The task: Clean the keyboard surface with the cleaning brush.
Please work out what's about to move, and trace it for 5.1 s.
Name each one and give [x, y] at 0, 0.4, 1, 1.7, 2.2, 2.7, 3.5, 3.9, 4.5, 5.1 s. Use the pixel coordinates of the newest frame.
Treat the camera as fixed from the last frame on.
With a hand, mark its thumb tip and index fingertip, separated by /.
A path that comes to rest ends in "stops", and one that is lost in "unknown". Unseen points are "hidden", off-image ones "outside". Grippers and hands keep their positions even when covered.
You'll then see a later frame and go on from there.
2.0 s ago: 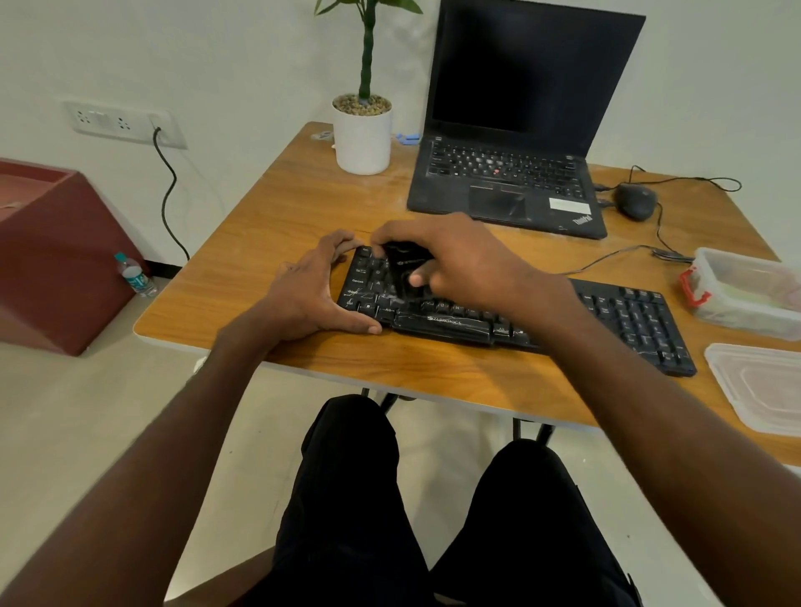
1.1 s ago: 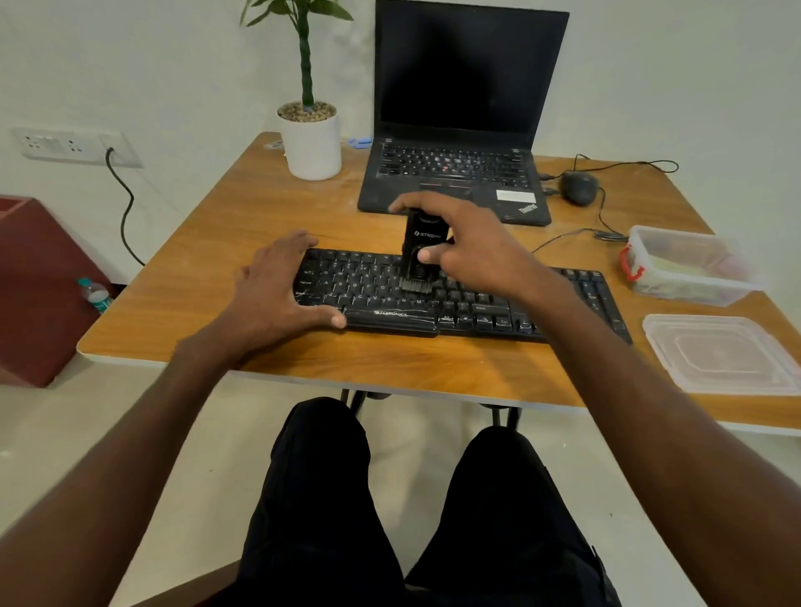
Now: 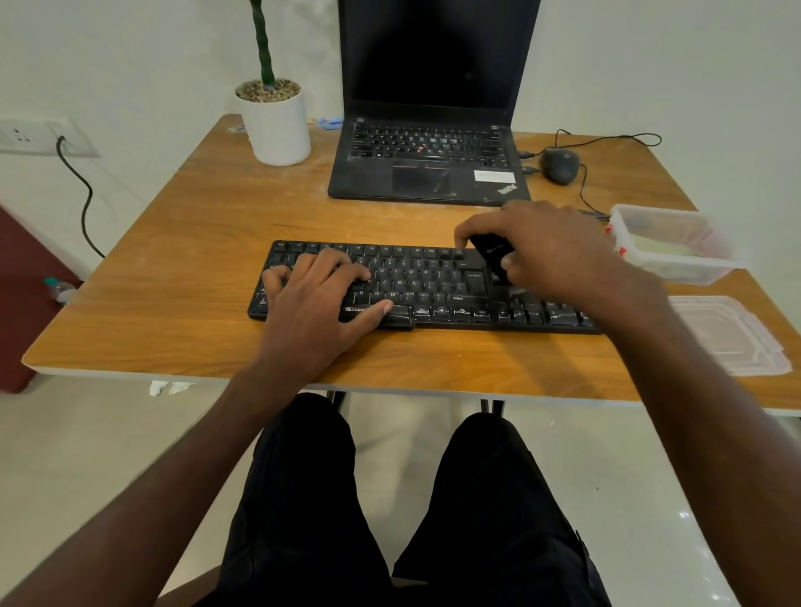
black cleaning brush: [493, 259] [505, 248] [577, 242] [608, 257] [624, 255] [618, 268] [522, 264] [380, 249] [271, 256] [259, 266]
left hand: [384, 303]/[360, 277] [410, 297]/[389, 272] [469, 321]/[437, 280] [470, 319]/[435, 278] [467, 319]/[434, 277] [470, 319]/[436, 276] [356, 291]/[338, 253] [299, 327]/[274, 227] [300, 328]/[266, 230] [301, 329]/[262, 231]
right hand: [492, 256]/[450, 222] [503, 262]/[481, 214] [572, 232]/[564, 202] [588, 264]/[590, 243] [607, 259]/[608, 235] [595, 273]/[592, 253] [512, 251]/[525, 212] [375, 235]/[374, 194] [276, 256]/[218, 218] [265, 278]/[213, 235]

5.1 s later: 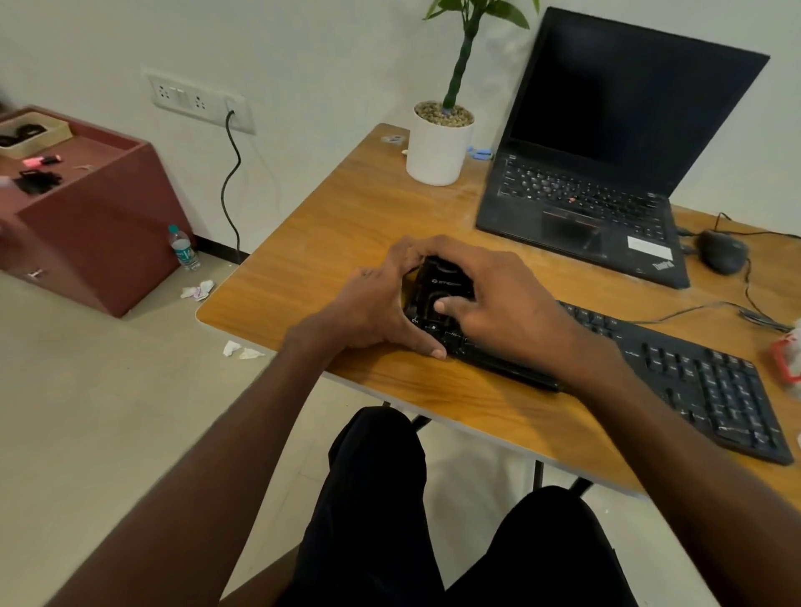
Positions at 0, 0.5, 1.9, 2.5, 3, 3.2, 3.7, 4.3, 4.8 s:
black cleaning brush: [439, 292] [447, 272] [484, 279] [509, 315] [486, 304] [553, 326] [538, 307] [593, 335] [613, 326]
left hand: [445, 359]/[423, 250] [447, 358]/[421, 244] [445, 355]/[434, 252] [449, 359]/[435, 257] [447, 358]/[436, 258] [449, 361]/[437, 259] [493, 317]/[490, 281] [482, 312]/[489, 294] [490, 314]/[492, 297]
right hand: [437, 303]/[410, 252] [441, 282]/[412, 230] [486, 292]/[461, 243] [520, 314]/[482, 281] [490, 313]/[452, 272] [561, 332]/[518, 306] [541, 321]/[514, 273] [591, 340]/[560, 303] [613, 343]/[599, 294]

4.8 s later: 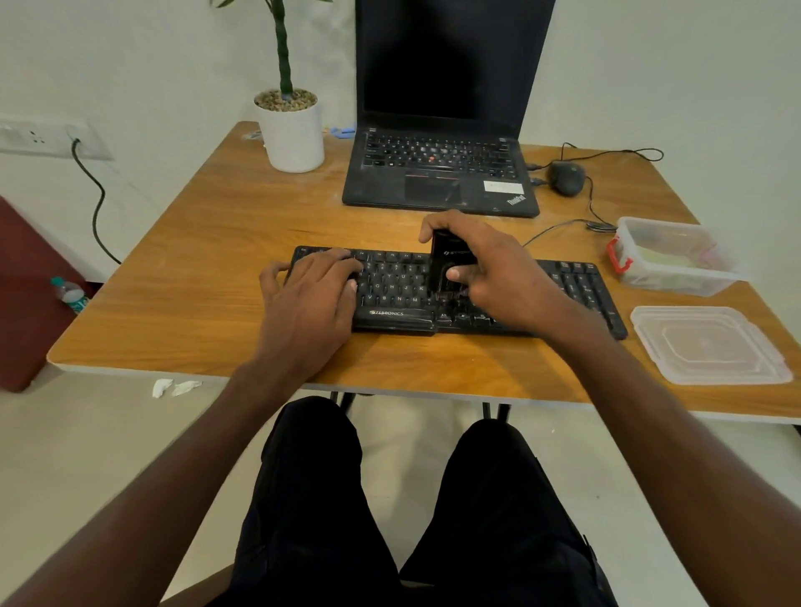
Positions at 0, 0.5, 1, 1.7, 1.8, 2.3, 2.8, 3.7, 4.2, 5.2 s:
black cleaning brush: [448, 262] [463, 265] [466, 276] [530, 260] [496, 257] [516, 272] [501, 274] [580, 280] [567, 291] [555, 291]
left hand: [349, 280]/[354, 264] [399, 300]/[401, 284] [399, 299]/[402, 282] [396, 298]/[402, 279] [396, 298]/[400, 278] [398, 297]/[402, 279] [397, 299]/[402, 279] [486, 326]/[475, 295] stops
right hand: [457, 277]/[424, 235] [465, 278]/[428, 245] [473, 291]/[436, 258] [522, 270]/[499, 219] [495, 271]/[476, 217] [525, 279]/[496, 241] [506, 284]/[477, 243] [580, 300]/[566, 241] [576, 303]/[557, 249] [563, 306]/[558, 245]

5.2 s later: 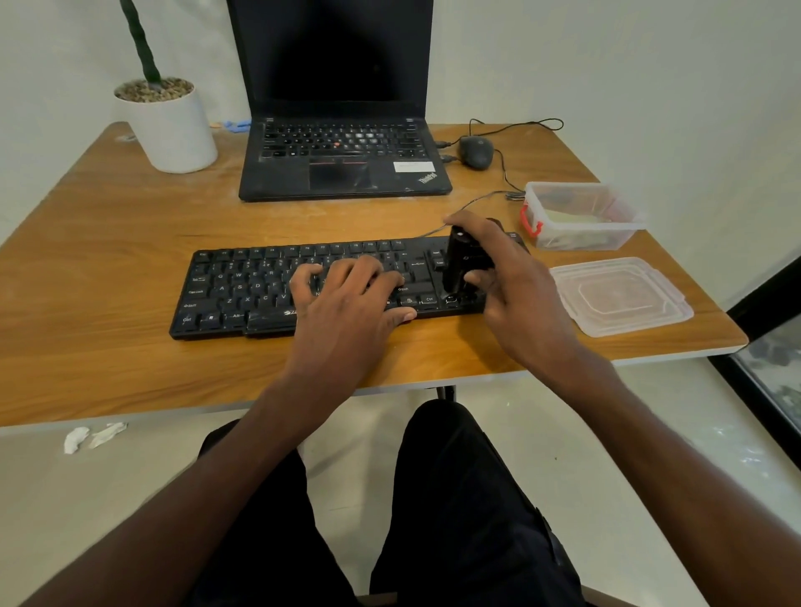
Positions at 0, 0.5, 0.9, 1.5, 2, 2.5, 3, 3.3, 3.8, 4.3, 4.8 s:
black cleaning brush: [466, 260] [547, 236] [568, 236] [553, 234] [527, 238] [550, 247] [568, 249] [512, 228] [208, 250] [143, 269] [171, 273]
left hand: [404, 304]/[391, 280] [403, 303]/[392, 280] [402, 302]/[391, 278] [403, 302]/[390, 277] [405, 303]/[393, 275] [405, 303]/[392, 276] [407, 304]/[395, 274] [364, 285]/[349, 242] [218, 341]/[193, 233] [211, 344]/[196, 250] [210, 346]/[188, 237]
right hand: [477, 276]/[459, 211] [552, 265]/[547, 193] [567, 264]/[556, 196] [556, 260]/[549, 188] [532, 251]/[518, 185] [549, 257]/[552, 198] [562, 259]/[566, 199] [492, 236]/[500, 163] [203, 256]/[166, 189] [148, 289]/[67, 235] [175, 283]/[97, 233]

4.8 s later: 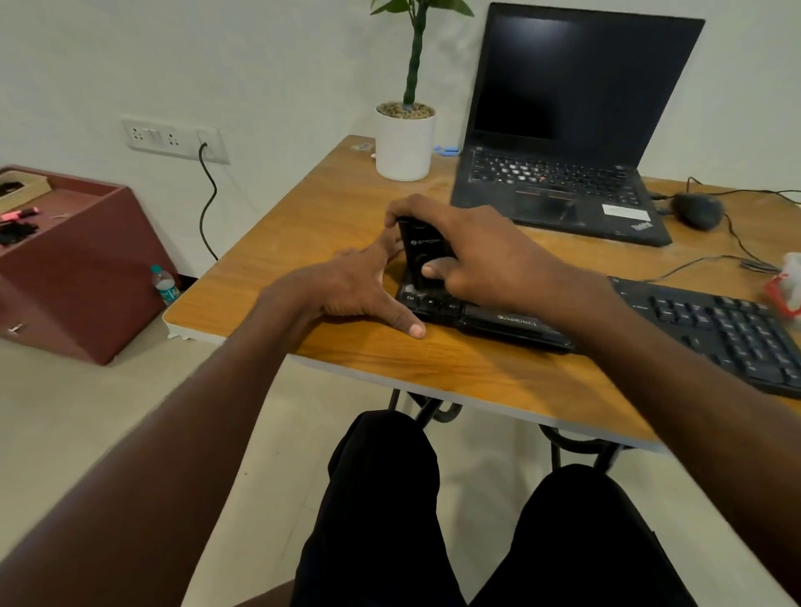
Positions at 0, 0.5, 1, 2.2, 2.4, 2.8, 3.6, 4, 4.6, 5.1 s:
black cleaning brush: [425, 257] [434, 272] [498, 276] [520, 298] [558, 280] [536, 275] [540, 289] [552, 292] [594, 288] [611, 294]
left hand: [425, 332]/[418, 232] [424, 331]/[418, 235] [424, 331]/[422, 234] [423, 334]/[423, 237] [422, 335]/[425, 239] [477, 269]/[486, 259] [462, 269]/[471, 267] [462, 270]/[475, 263] [479, 265]/[479, 262] [552, 295]/[546, 281]
right hand: [423, 266]/[388, 209] [447, 278]/[402, 227] [506, 276]/[456, 236] [530, 308]/[476, 269] [559, 292]/[521, 239] [533, 286]/[522, 225] [540, 304]/[511, 241] [552, 305]/[526, 243] [592, 301]/[566, 242] [609, 311]/[601, 251]

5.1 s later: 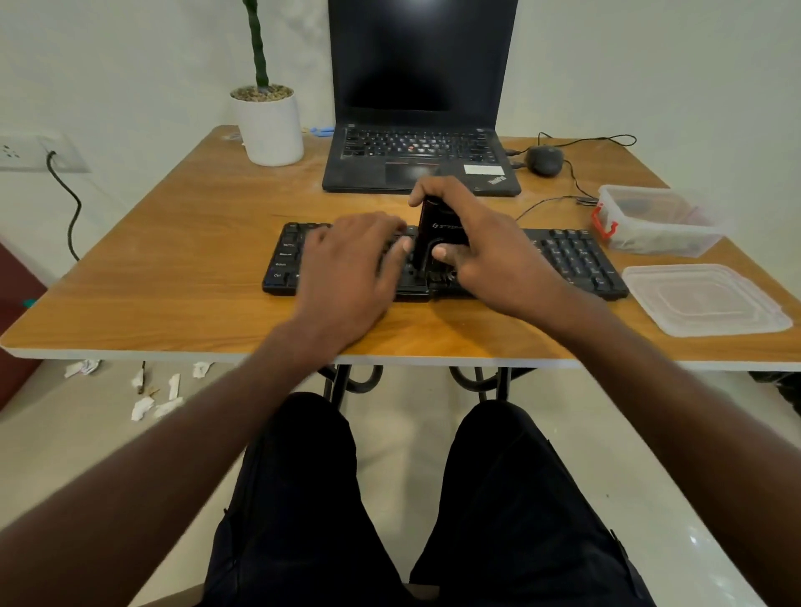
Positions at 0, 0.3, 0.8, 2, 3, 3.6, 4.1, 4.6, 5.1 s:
black cleaning brush: [439, 238] [501, 233] [485, 247] [535, 256] [584, 258] [618, 257] [657, 242] [590, 256] [593, 246]
left hand: [400, 249]/[400, 238] [402, 261]/[405, 256] [432, 279]/[408, 256] [450, 276]/[435, 254] [490, 287]/[480, 265] stops
right hand: [444, 253]/[420, 200] [506, 250]/[475, 202] [498, 262]/[464, 214] [551, 273]/[530, 214] [576, 253]/[585, 230] [605, 252]/[619, 232] [646, 232]/[673, 214] [579, 248]/[598, 225] [615, 223]/[614, 223]

